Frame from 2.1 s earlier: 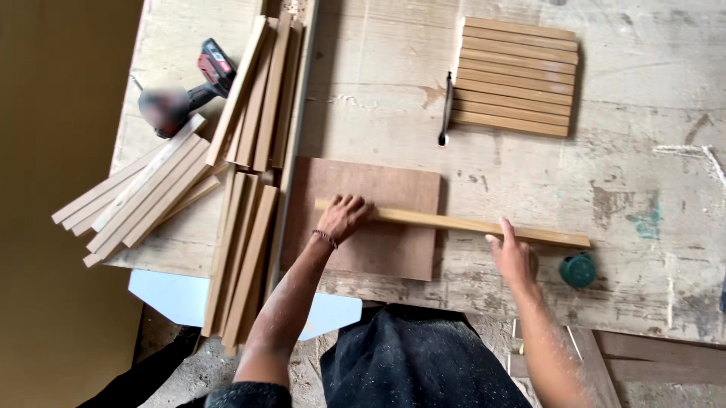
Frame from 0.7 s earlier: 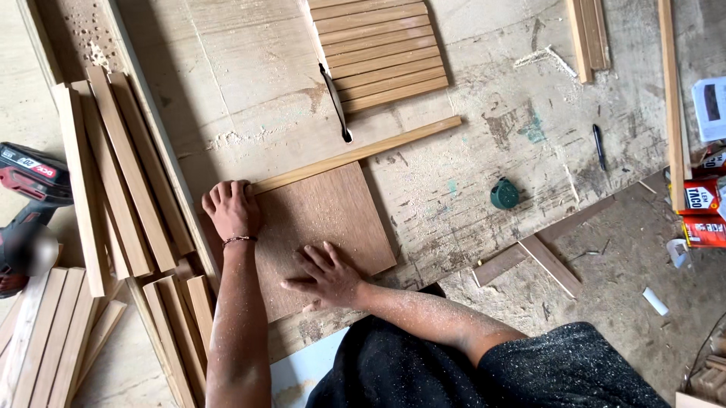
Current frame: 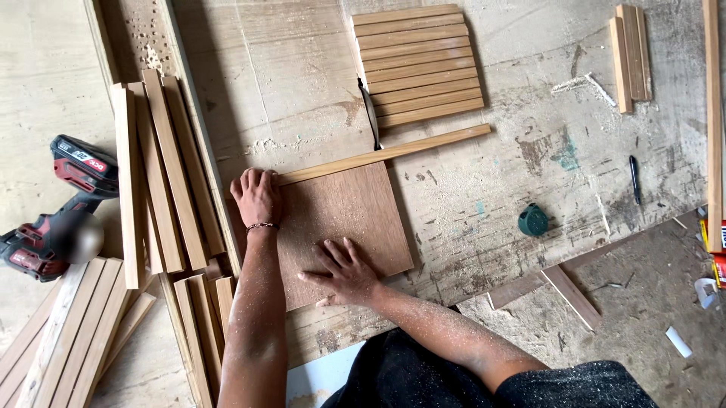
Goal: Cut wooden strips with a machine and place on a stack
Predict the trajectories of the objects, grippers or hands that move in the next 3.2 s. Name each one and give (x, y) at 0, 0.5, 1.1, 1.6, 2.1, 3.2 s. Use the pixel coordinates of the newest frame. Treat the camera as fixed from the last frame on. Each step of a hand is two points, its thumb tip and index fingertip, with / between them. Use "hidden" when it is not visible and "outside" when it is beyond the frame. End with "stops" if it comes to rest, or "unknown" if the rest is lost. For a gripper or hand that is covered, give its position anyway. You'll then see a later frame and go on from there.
brown plywood push board: (327, 232) (322, 225) (320, 222) (315, 220) (315, 214) (372, 259)
medium wooden strip: (369, 158) (364, 153) (366, 148) (360, 146) (322, 153) (327, 195)
left hand: (274, 177)/(271, 176) (272, 167)/(268, 170) (270, 164)/(267, 167) (270, 161)/(266, 164) (269, 157)/(266, 159) (289, 200)/(282, 197)
right hand: (321, 311)/(300, 278) (316, 303)/(298, 270) (315, 299)/(295, 265) (315, 295)/(294, 262) (314, 291)/(293, 257) (343, 335)/(324, 295)

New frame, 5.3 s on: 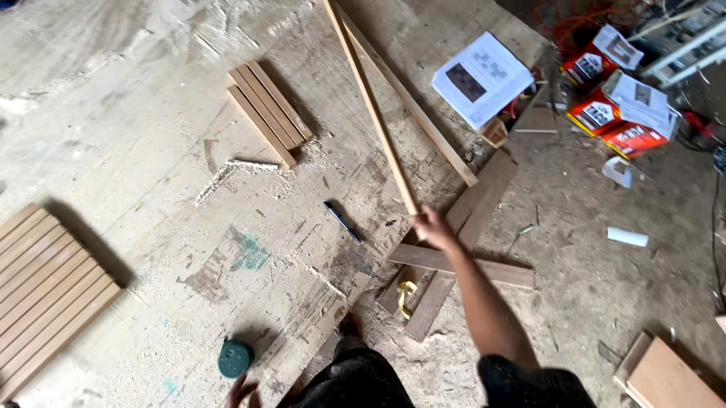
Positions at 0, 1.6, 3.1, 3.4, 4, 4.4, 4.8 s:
long wooden strip: (370, 102) (306, 229) (312, 108) stops
long pale wooden strip: (403, 93) (403, 93) (403, 93) (403, 93) (298, 167) (339, 251) (358, 271)
left hand: (267, 380)/(252, 354) (76, 87)/(53, 67) (316, 342)/(314, 326) (291, 344)/(290, 331) (304, 179)/(301, 163) (296, 209)/(290, 188) (297, 253)/(284, 211)

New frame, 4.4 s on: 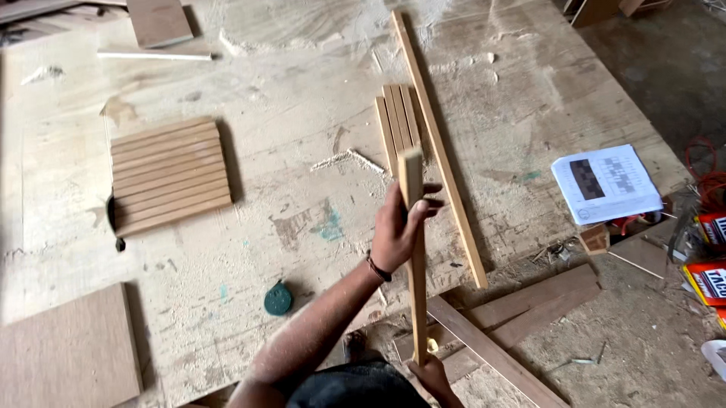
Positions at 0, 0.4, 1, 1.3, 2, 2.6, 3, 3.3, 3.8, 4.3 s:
brown plywood push board: (66, 351) (66, 351) (66, 351) (66, 351) (66, 351) outside outside outside outside outside
long pale wooden strip: (416, 261) (425, 286) (265, 326) (236, 299) (178, 268) (165, 256) (174, 253) (176, 246) (163, 237) (166, 229)
left hand: (420, 202)/(421, 186) (412, 231)/(417, 197) (42, 321)/(41, 316) outside (59, 317)/(58, 304) (45, 310)/(38, 298) (32, 304)/(29, 305) (36, 295)/(36, 295) (17, 280)/(28, 281) (17, 272)/(29, 272)
right hand: (407, 360)/(415, 367) (415, 363)/(422, 363) (349, 342)/(352, 321) (265, 301)/(268, 290) (170, 309)/(155, 294) outside outside outside/(9, 400) (31, 402)/outside (19, 405)/outside

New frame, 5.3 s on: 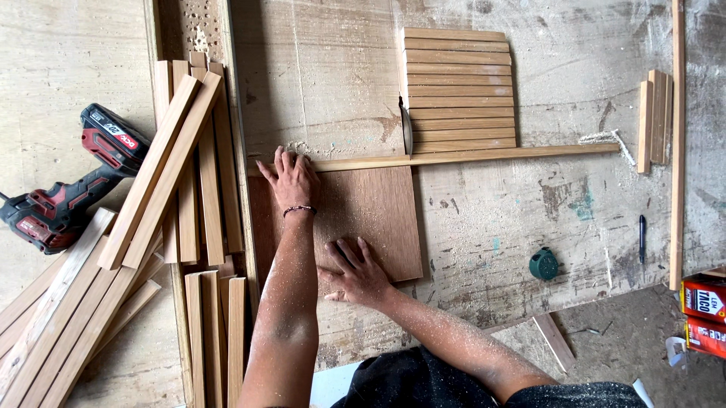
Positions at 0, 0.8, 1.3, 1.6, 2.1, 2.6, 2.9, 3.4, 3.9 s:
brown plywood push board: (338, 227) (337, 223) (352, 281) (349, 281) (346, 277) (346, 277) (346, 277) (346, 277) (355, 276)
long pale wooden strip: (440, 158) (446, 155) (525, 152) (525, 152) (525, 152) (535, 168) (504, 223) (442, 248) (392, 207)
short cut wooden strip: hidden hidden (344, 213) (216, 136) (127, 178) stops
left hand: (307, 162)/(308, 166) (306, 162)/(305, 163) (312, 224)/(319, 205) (179, 203)/(183, 210) (220, 229)/(190, 215) (376, 308)/(374, 290) (382, 268)/(372, 247) (315, 268)/(308, 251) (330, 213)/(329, 202)
right hand: (327, 302)/(315, 271) (328, 301)/(315, 269) (347, 354)/(328, 325) (346, 349)/(328, 321) (481, 206)/(490, 186) (553, 187)/(547, 159) (529, 222)/(528, 206) (458, 244)/(455, 228) (362, 358)/(343, 324)

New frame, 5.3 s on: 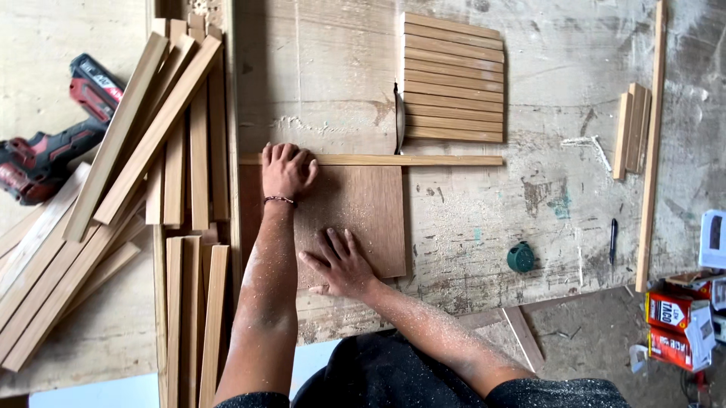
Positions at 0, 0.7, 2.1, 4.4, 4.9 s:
brown plywood push board: (327, 222) (326, 212) (326, 203) hidden (345, 223)
long wooden strip: (652, 142) (652, 142) (652, 142) (652, 142) (643, 164)
long pale wooden strip: (372, 160) (374, 151) (338, 139) hidden (589, 242)
left hand: (314, 163)/(307, 156) (307, 150)/(305, 146) (305, 138)/(303, 135) unknown
right hand: (315, 295)/(303, 256) (314, 285)/(304, 247) (309, 273)/(301, 234) (571, 271)/(566, 268) (629, 287)/(624, 286)

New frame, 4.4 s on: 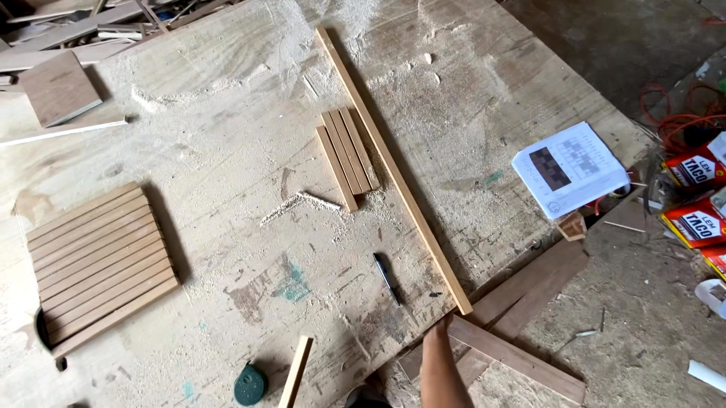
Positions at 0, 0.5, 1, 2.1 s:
long wooden strip: (394, 170) (390, 162) (353, 191) (292, 228)
long pale wooden strip: hidden (325, 303) (327, 268) (327, 268)
right hand: (444, 293)/(440, 291) (474, 292)/(475, 291) (395, 311)/(383, 309) (308, 371)/(300, 365)

